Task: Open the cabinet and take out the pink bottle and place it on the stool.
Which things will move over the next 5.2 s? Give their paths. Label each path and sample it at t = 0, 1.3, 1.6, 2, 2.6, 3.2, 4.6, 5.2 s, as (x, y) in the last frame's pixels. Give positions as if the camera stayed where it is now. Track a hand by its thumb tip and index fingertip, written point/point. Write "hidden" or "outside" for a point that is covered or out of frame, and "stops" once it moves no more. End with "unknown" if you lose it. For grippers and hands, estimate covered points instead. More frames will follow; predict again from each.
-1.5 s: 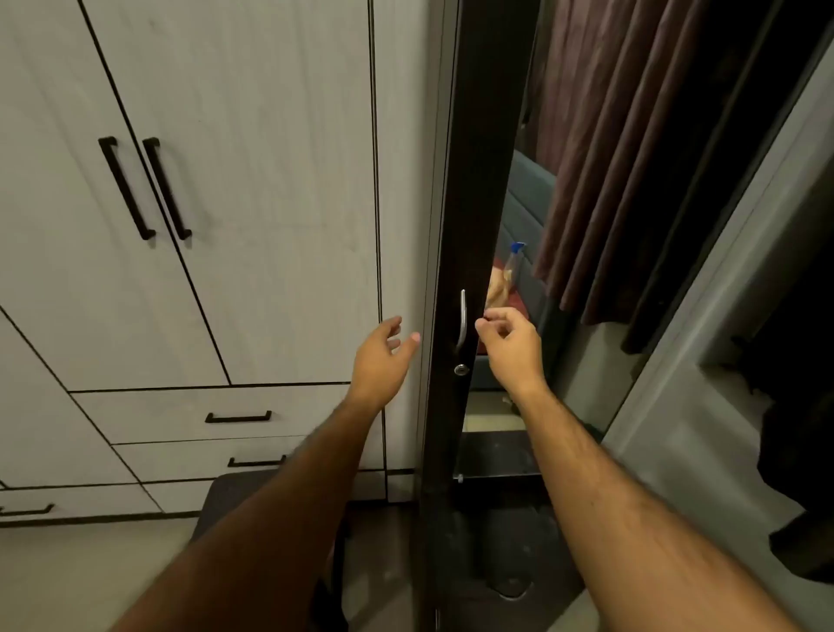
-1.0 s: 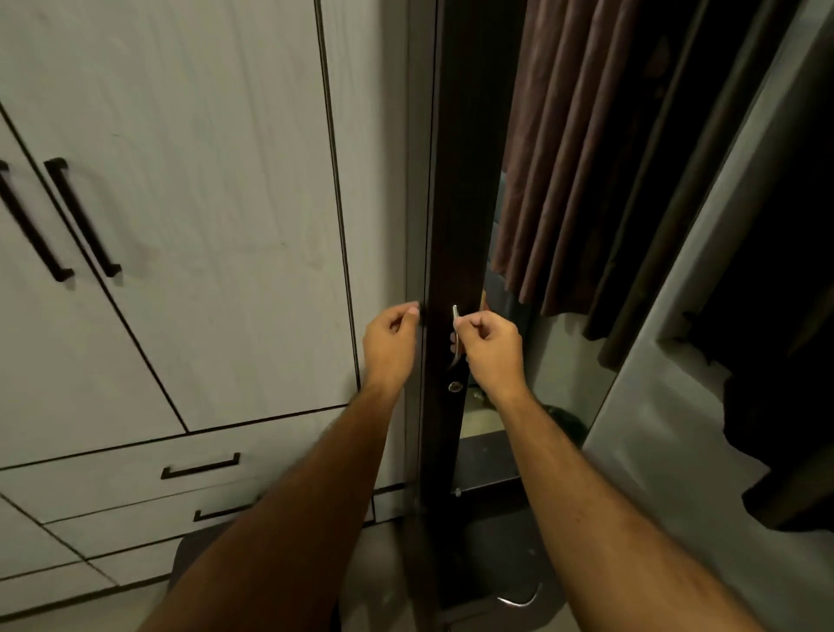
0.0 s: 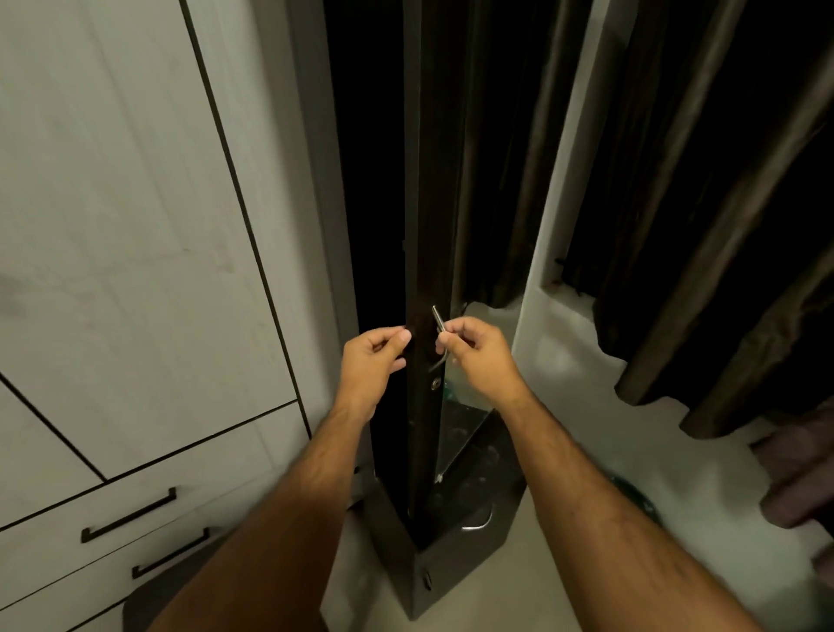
dark mirrored cabinet door: (472, 235) (662, 229) (685, 225) (698, 214) (722, 211) stops
left hand: (404, 334)/(410, 326) (659, 380)/(639, 342) (666, 380)/(660, 339) (705, 365)/(698, 329) (656, 382)/(641, 354) (490, 369)/(462, 336) (419, 15)/outside (437, 16)/outside
right hand: (442, 336)/(437, 340) (671, 357)/(657, 356) (698, 348)/(684, 348) (732, 329)/(713, 325) (714, 419)/(720, 425) (528, 358)/(532, 326) (439, 32)/(439, 3) (449, 22)/(451, 11)

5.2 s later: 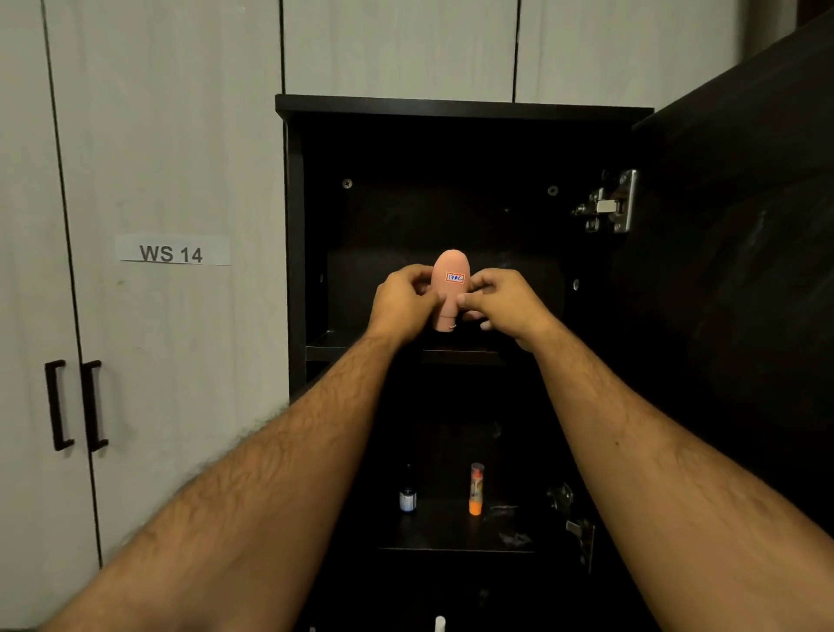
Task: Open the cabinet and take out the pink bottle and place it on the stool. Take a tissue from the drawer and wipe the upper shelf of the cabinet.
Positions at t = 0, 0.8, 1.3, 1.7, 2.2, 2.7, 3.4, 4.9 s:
pink bottle: (450, 289) (212, 374) outside outside outside outside outside outside
left hand: (440, 294)/(435, 271) (191, 379)/(200, 353) outside outside outside outside outside outside
right hand: (455, 298)/(457, 290) (223, 374)/(225, 370) outside outside outside outside outside outside

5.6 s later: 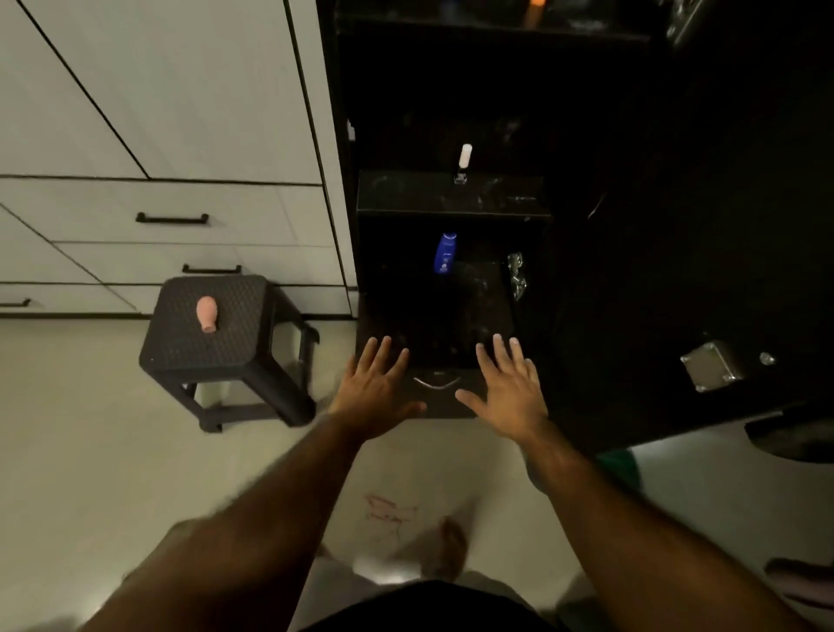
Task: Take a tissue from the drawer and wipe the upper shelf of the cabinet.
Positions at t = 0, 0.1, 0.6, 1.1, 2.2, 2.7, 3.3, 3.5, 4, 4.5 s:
dark drawer with metal handle: (437, 384) (437, 384) (437, 384) (436, 381) (441, 407) (443, 426) stops
left hand: (427, 402)/(405, 343) (438, 414)/(415, 357) (434, 405)/(408, 396) (415, 377)/(420, 376) (439, 431)/(420, 406) (436, 459)/(422, 434) (423, 410)/(421, 389) (421, 413)/(419, 392) (423, 414)/(418, 392) (434, 382)/(435, 400)
right hand: (458, 387)/(482, 341) (461, 401)/(481, 355) (448, 405)/(467, 389) (451, 379)/(448, 380) (450, 426)/(456, 407) (458, 448)/(463, 438) (448, 397)/(440, 396) (447, 395)/(441, 393) (439, 395)/(441, 398) (453, 395)/(452, 397)

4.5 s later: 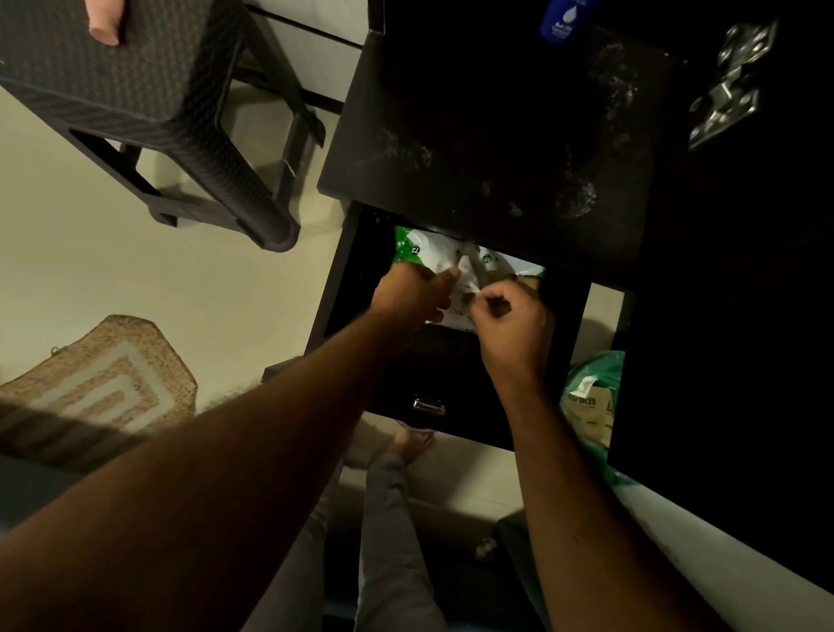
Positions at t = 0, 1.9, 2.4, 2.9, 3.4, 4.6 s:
dark drawer with metal handle: (443, 345) (443, 335) (467, 275) (475, 253) (685, 229) hidden
white tissue: (469, 281) (477, 434) (512, 328) (524, 284) hidden hidden
left hand: (455, 266)/(448, 295) (386, 362)/(386, 389) (414, 273)/(421, 288) (410, 187)/(445, 232) unknown
right hand: (481, 299)/(478, 302) (510, 440)/(497, 431) (538, 339)/(536, 326) (555, 285)/(554, 264) unknown

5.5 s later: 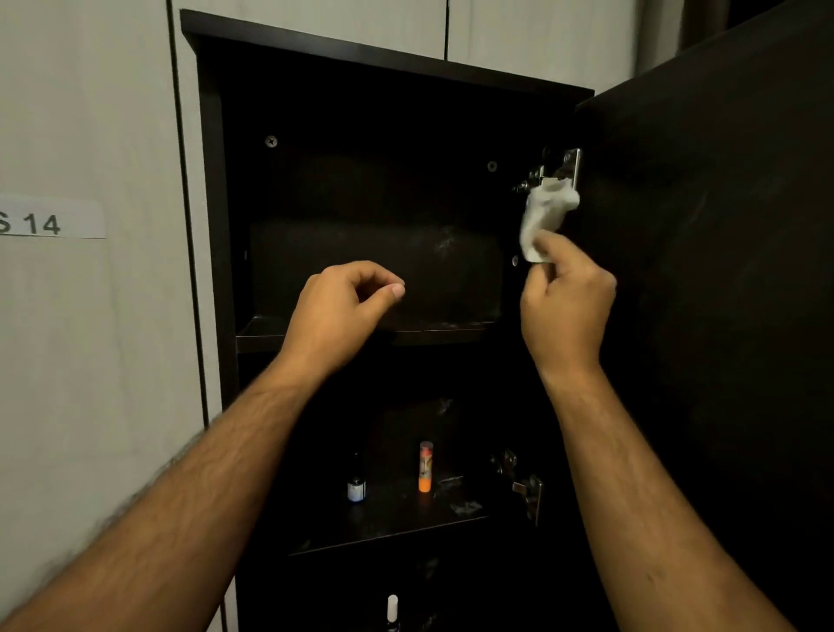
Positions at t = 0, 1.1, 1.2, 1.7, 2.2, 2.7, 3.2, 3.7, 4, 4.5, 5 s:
white tissue: (546, 216) (460, 311) (455, 311) (437, 311) (451, 311) (412, 312) (434, 312) (387, 314) (471, 311) (455, 321) (412, 317)
left hand: (403, 285)/(406, 286) (376, 279)/(371, 293) (373, 278)/(372, 290) (357, 274)/(359, 290) (379, 343)/(384, 298) (368, 370)/(358, 288) (365, 383)/(356, 284) (371, 385)/(355, 284) (367, 387)/(352, 284) (365, 386)/(351, 279) (282, 313)/(242, 224)
right hand: (552, 260)/(530, 238) (441, 290)/(467, 303) (429, 283)/(465, 304) (400, 286)/(415, 303) (416, 282)/(441, 299) (409, 286)/(401, 307) (423, 283)/(421, 307) (375, 292)/(374, 309) (438, 289)/(463, 304) (420, 288)/(431, 327) (393, 310)/(391, 334)

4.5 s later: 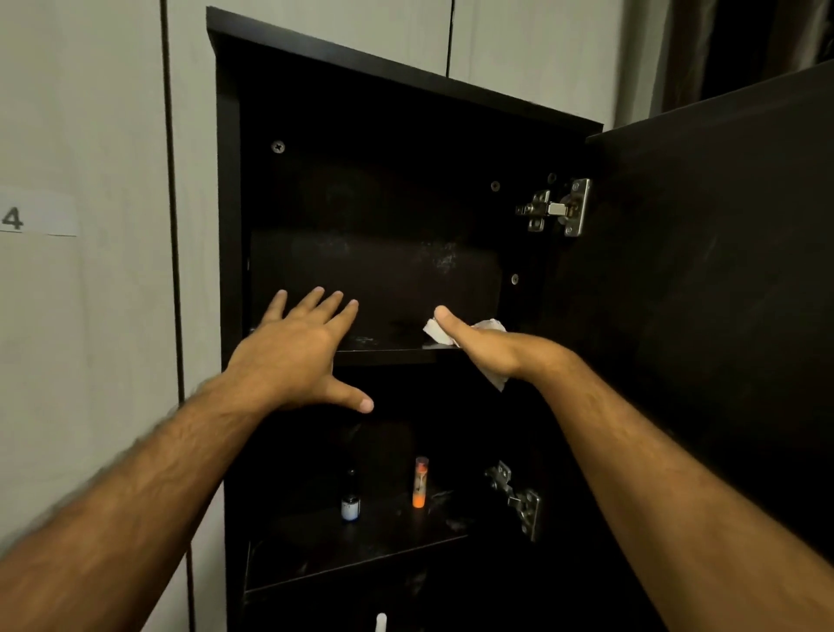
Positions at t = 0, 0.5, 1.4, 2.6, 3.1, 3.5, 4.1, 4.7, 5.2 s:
white tissue: (463, 339) (424, 336) (376, 329) (345, 335) (341, 348) (333, 347) (284, 330) (258, 330) (259, 345)
left hand: (378, 406)/(359, 293) (296, 330)/(256, 236) (270, 240)/(229, 147) (255, 232)/(205, 151) (249, 231)/(208, 156) (250, 234)/(208, 159) (248, 237)/(213, 167) (244, 234)/(212, 166) (242, 234)/(209, 168)
right hand: (433, 307)/(434, 343) (409, 329)/(399, 351) (350, 319)/(353, 321) (328, 333)/(320, 324) (317, 324)/(327, 330) (310, 322)/(308, 331) (279, 332)/(273, 329) (262, 336)/(268, 366) (269, 350)/(273, 374)

